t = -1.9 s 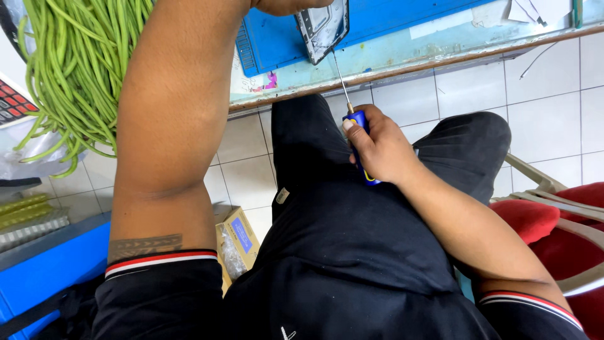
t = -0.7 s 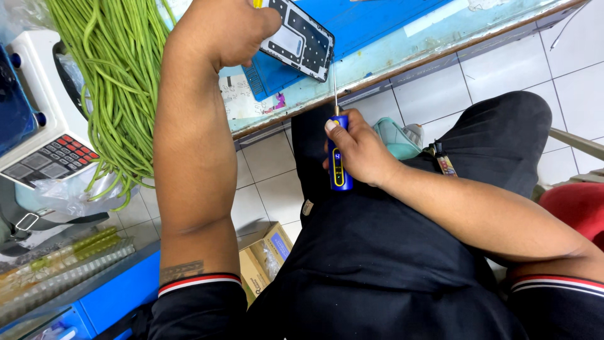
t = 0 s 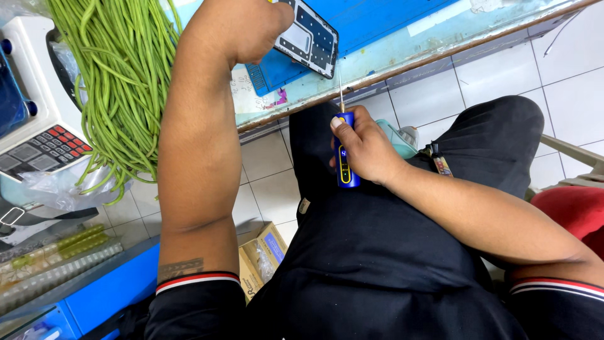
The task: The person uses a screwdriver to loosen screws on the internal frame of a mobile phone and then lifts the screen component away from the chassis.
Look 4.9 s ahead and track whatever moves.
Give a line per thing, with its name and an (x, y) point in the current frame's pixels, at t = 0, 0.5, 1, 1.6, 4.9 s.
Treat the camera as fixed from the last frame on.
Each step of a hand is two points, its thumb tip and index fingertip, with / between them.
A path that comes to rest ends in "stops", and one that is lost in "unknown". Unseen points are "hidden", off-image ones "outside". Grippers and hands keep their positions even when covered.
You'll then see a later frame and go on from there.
blue electric screwdriver: (346, 146) (345, 146) (345, 146) (344, 147) (365, 119)
right hand: (334, 120)/(341, 125) (333, 120)/(340, 125) (331, 122)/(339, 125) (329, 125)/(340, 125) (348, 124)/(363, 107)

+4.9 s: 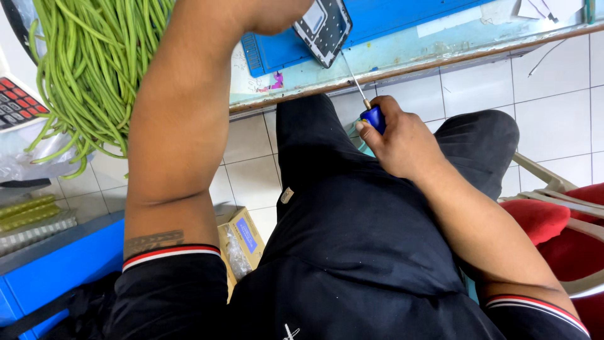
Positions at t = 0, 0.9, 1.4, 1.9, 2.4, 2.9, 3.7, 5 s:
black and silver phone frame: hidden (326, 17) (306, 22) (307, 24) (303, 23) (299, 25) (276, 28) (285, 24)
blue electric screwdriver: (376, 121) (369, 138) (356, 141) (358, 142) (354, 138) (357, 139) (364, 138) (417, 180)
right hand: (359, 124)/(373, 108) (352, 125)/(365, 114) (344, 120)/(354, 118) (343, 118)/(350, 116) (342, 117)/(349, 109) (345, 116)/(352, 109) (351, 119)/(354, 110) (410, 193)/(398, 166)

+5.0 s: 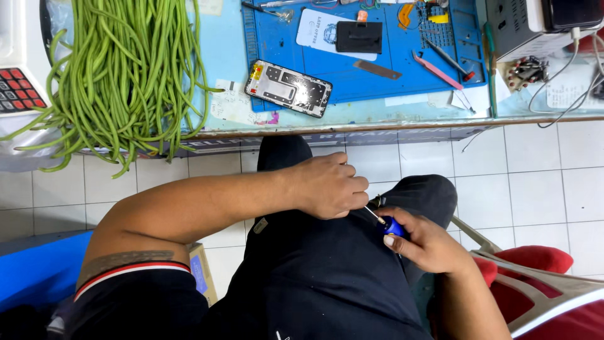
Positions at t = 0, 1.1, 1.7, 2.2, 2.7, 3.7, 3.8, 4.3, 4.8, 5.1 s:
black and silver phone frame: (288, 89) (288, 89) (288, 89) (288, 89) (288, 89) (288, 89) (288, 89) (296, 95) (298, 57) (295, 20)
blue electric screwdriver: (393, 228) (441, 231) (449, 193) (439, 181) (452, 271) (424, 214) (423, 212) (419, 214) stops
left hand: (345, 211)/(348, 200) (428, 221)/(425, 217) outside outside (385, 60)/(383, 48) (241, 55)/(234, 48) (239, 88)/(233, 52) (261, 120)/(279, 69) (283, 89)/(280, 37) (280, 27)/(279, 11)
right hand: (387, 238)/(378, 215) (440, 247)/(425, 214) (441, 201)/(434, 187) (435, 165)/(429, 167) (468, 237)/(446, 232) (430, 197)/(409, 194) stops

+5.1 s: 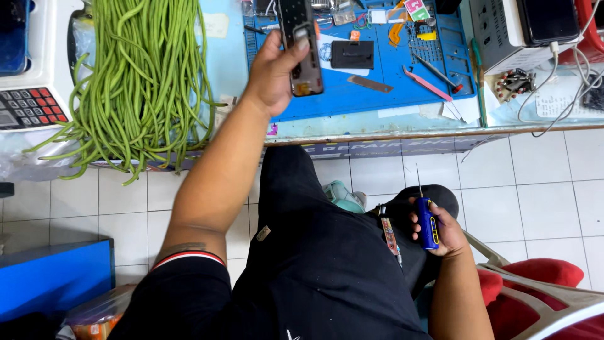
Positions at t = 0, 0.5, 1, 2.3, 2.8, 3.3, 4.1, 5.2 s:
black and silver phone frame: (300, 42) (305, 44) (304, 43) (308, 45) (305, 49) (302, 44) (313, 89) (316, 100)
blue electric screwdriver: (427, 221) (428, 223) (430, 221) (429, 220) (431, 220) (429, 219) (380, 199) (360, 181)
left hand: (303, 46)/(301, 32) (302, 52)/(297, 35) (304, 61)/(304, 36) (282, 67)/(306, 33) (281, 68)/(304, 34) (265, 59)/(303, 29) (284, 71)/(325, 65) (296, 84)/(330, 88)
right hand: (433, 204)/(412, 200) (436, 207)/(413, 201) (437, 206)/(415, 200) (436, 204)/(414, 199) (437, 204)/(415, 199) (435, 203)/(413, 197) (374, 203)/(373, 189) (350, 183)/(354, 169)

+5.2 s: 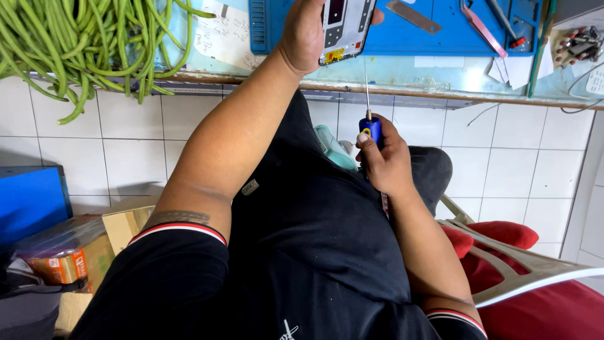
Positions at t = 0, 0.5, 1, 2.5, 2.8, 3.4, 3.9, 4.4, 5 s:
black and silver phone frame: (346, 17) (349, 22) (350, 25) (400, 64) (400, 62) (398, 73) (390, 73) (391, 66) (394, 62)
blue electric screwdriver: (371, 135) (362, 136) (365, 136) (393, 155) (394, 155) (394, 155) (392, 155) (395, 157) (388, 155)
left hand: outside/(368, 1) outside/(373, 14) outside/(372, 15) (379, 76)/(412, 63) (384, 72)/(405, 70) (421, 60)/(406, 80) (412, 51)/(404, 76) (399, 51)/(410, 63) (387, 57)/(411, 59)
right hand: (360, 136)/(365, 119) (351, 140)/(359, 118) (354, 139)/(362, 120) (381, 158)/(401, 129) (382, 157)/(402, 129) (382, 158)/(403, 130) (379, 158)/(401, 129) (379, 159)/(400, 132) (375, 158)/(395, 129)

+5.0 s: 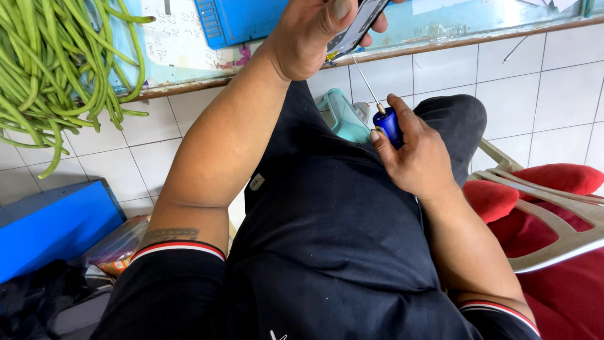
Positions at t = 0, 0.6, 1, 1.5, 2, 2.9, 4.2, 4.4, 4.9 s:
black and silver phone frame: (360, 18) (356, 15) (350, 13) (350, 9) (349, 6) (353, 8) (356, 9) (356, 9) outside
blue electric screwdriver: (388, 128) (387, 129) (382, 131) (383, 129) (380, 131) (382, 131) (368, 140) (369, 140) (402, 133)
left hand: (343, 19)/(387, 3) (336, 8)/(380, 3) outside outside outside outside (318, 6)/outside (315, 3)/outside (355, 57)/outside
right hand: (372, 134)/(392, 94) (371, 135)/(390, 97) (368, 137)/(385, 98) (371, 135)/(388, 97) (367, 137)/(384, 99) (367, 137)/(385, 99) (356, 150)/(367, 107) (355, 152)/(365, 108) (387, 144)/(400, 104)

